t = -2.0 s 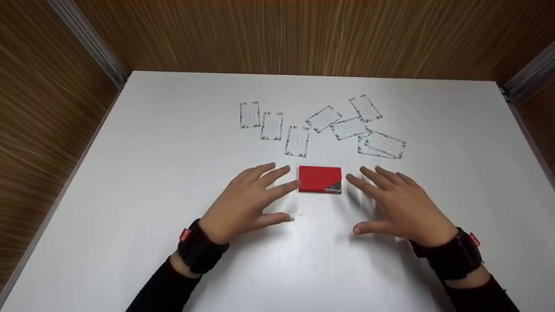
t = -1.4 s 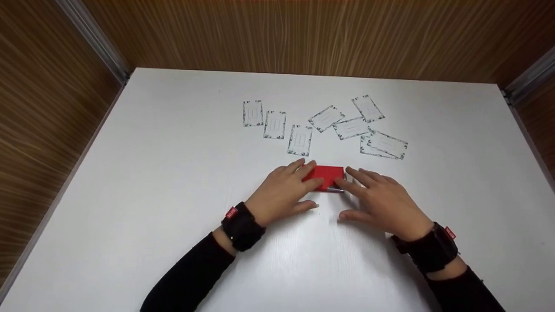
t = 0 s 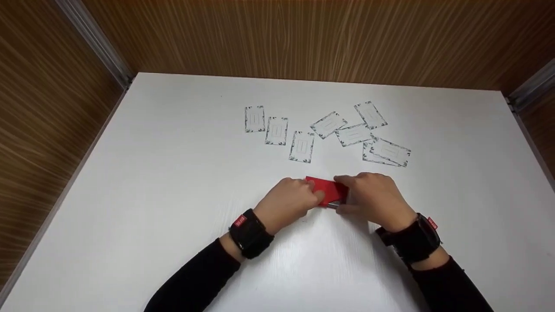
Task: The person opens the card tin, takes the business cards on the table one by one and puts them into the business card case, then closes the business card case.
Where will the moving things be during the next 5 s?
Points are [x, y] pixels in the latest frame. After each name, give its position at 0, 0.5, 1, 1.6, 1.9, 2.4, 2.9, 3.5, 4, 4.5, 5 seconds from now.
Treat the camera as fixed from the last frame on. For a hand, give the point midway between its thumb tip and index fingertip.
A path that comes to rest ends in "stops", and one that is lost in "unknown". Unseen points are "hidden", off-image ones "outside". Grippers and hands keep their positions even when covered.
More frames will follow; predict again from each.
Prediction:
red business card case: [328, 192] [332, 213] [329, 224] [329, 218] stops
white floral-bordered business card: [390, 152] [390, 152] [390, 152] [390, 152] [390, 152] [390, 152] [390, 149] [388, 171] [379, 175] [374, 177] [373, 184]
white floral-bordered business card: [379, 157] [379, 157] [379, 157] [379, 157] [379, 157] [379, 157] [379, 157] [377, 159] [372, 166] [365, 169] [374, 173]
left hand: [315, 197] [324, 208] [315, 196] [319, 204] [320, 211] stops
right hand: [342, 195] [348, 213] [347, 224] [338, 203] [340, 208] [340, 212] [376, 167] [390, 170] [389, 175] [383, 168] [381, 174]

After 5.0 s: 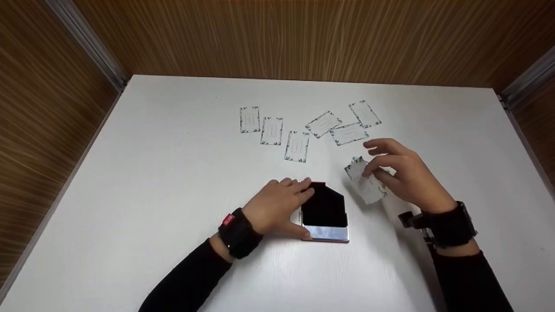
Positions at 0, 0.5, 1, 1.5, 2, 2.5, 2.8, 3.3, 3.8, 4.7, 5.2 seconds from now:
white floral-bordered business card: [367, 182] [350, 175] [329, 200] [326, 202] [326, 206] [323, 206] [323, 215] [323, 219] [320, 221] [324, 222] [324, 222]
white floral-bordered business card: [354, 166] [354, 166] [354, 166] [354, 166] [354, 166] [354, 166] [354, 166] [354, 166] [354, 166] [363, 172] [353, 177]
right hand: [375, 172] [364, 175] [334, 190] [330, 194] [332, 193] [328, 196] [329, 207] [332, 214] [333, 218] [375, 172] [368, 180]

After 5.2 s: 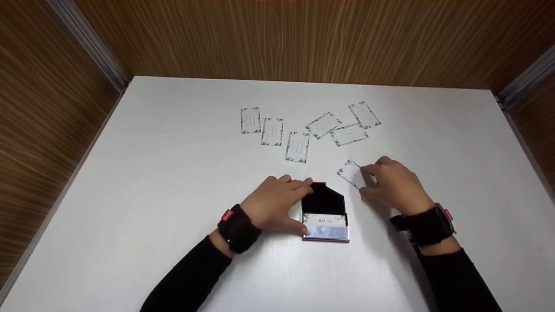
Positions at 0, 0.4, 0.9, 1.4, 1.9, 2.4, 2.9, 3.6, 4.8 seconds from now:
white floral-bordered business card: [354, 175] [349, 172] [354, 166] [350, 172] [352, 177] [336, 186] [326, 204] [325, 210] [324, 220]
right hand: [368, 180] [362, 176] [370, 164] [364, 170] [364, 165] [356, 178] [340, 192] [338, 198] [338, 214]

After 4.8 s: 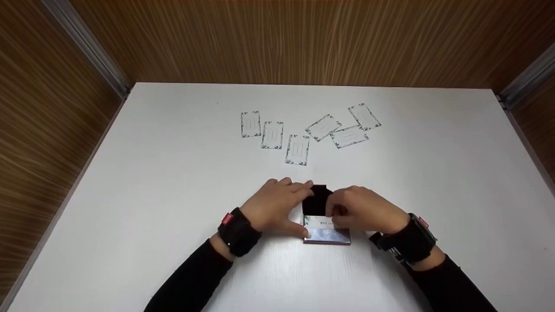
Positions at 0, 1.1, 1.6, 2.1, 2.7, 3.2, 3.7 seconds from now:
white floral-bordered business card: [349, 136] [349, 136] [345, 144] [339, 164] [336, 160] [332, 167] [329, 175]
right hand: [338, 216] [346, 167] [340, 163] [342, 171] [351, 148] [350, 153] [351, 165]

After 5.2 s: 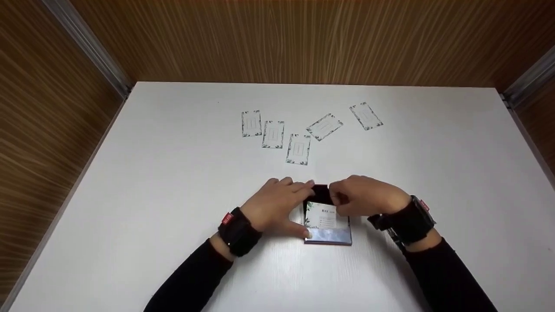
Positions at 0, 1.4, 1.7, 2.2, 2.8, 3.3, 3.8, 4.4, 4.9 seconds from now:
white floral-bordered business card: [298, 149] [298, 149] [298, 149] [298, 149] [298, 149] [298, 149] [302, 152] [318, 162] [333, 169]
right hand: [347, 206] [344, 205] [345, 212] [346, 217] [333, 203] [313, 179] [310, 179] [329, 178] [339, 175]

